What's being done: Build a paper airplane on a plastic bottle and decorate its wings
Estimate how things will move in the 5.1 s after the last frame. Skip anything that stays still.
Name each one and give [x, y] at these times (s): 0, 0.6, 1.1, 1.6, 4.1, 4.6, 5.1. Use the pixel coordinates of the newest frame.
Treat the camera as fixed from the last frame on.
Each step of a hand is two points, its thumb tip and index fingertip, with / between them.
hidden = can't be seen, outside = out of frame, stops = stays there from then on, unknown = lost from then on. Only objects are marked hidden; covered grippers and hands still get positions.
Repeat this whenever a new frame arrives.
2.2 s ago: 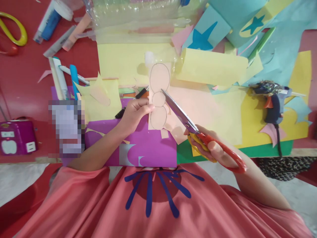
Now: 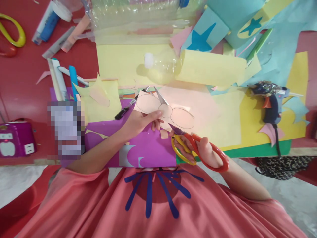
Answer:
scissors with red and yellow handles: [185, 136] [190, 136] [190, 135] hidden [195, 135] [188, 130] [182, 133]
pale pink paper propeller shape: [165, 112] [165, 113] [163, 113] [166, 119] [153, 125] [157, 112] [137, 105]
left hand: [170, 112]/[160, 123] [167, 111]/[159, 125] [161, 108]/[158, 122] [169, 113]/[159, 128] [158, 111]/[144, 121] [174, 123]/[160, 115] [144, 99]/[149, 115]
right hand: [209, 137]/[176, 144] [210, 140]/[190, 147] [202, 141]/[185, 145] unknown

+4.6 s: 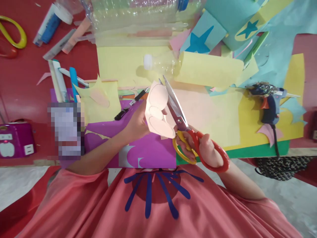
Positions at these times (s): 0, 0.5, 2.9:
scissors with red and yellow handles: [187, 131] [181, 134] hidden
pale pink paper propeller shape: [157, 112] [137, 106] [132, 116]
left hand: [173, 123]/[159, 115] [143, 100]/[149, 116] [156, 110]/[151, 123]
right hand: [208, 134]/[176, 139] [197, 139]/[167, 137] unknown

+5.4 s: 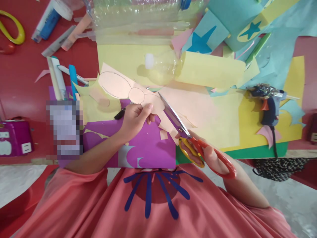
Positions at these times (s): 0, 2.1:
pale pink paper propeller shape: [136, 95] [145, 94]

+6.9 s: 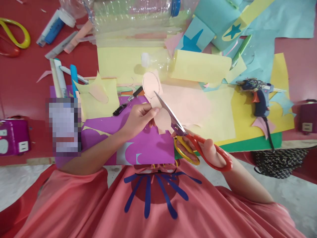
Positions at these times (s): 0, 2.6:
scissors with red and yellow handles: [186, 136] [189, 130]
right hand: [210, 140]/[187, 151] [212, 133]/[177, 136]

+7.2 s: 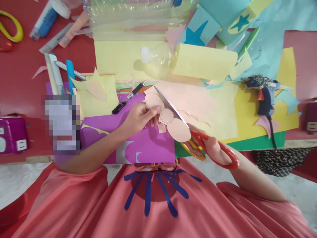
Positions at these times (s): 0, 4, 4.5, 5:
scissors with red and yellow handles: [192, 133] [183, 78] stops
pale pink paper propeller shape: [167, 116] [145, 100] [156, 102] [160, 94]
left hand: [167, 107]/[156, 124] [145, 82]/[146, 96] [160, 87]/[157, 99] [164, 102]/[163, 83]
right hand: [212, 140]/[186, 145] [181, 86]/[175, 82] [159, 108]/[152, 99] [161, 106]/[157, 81]

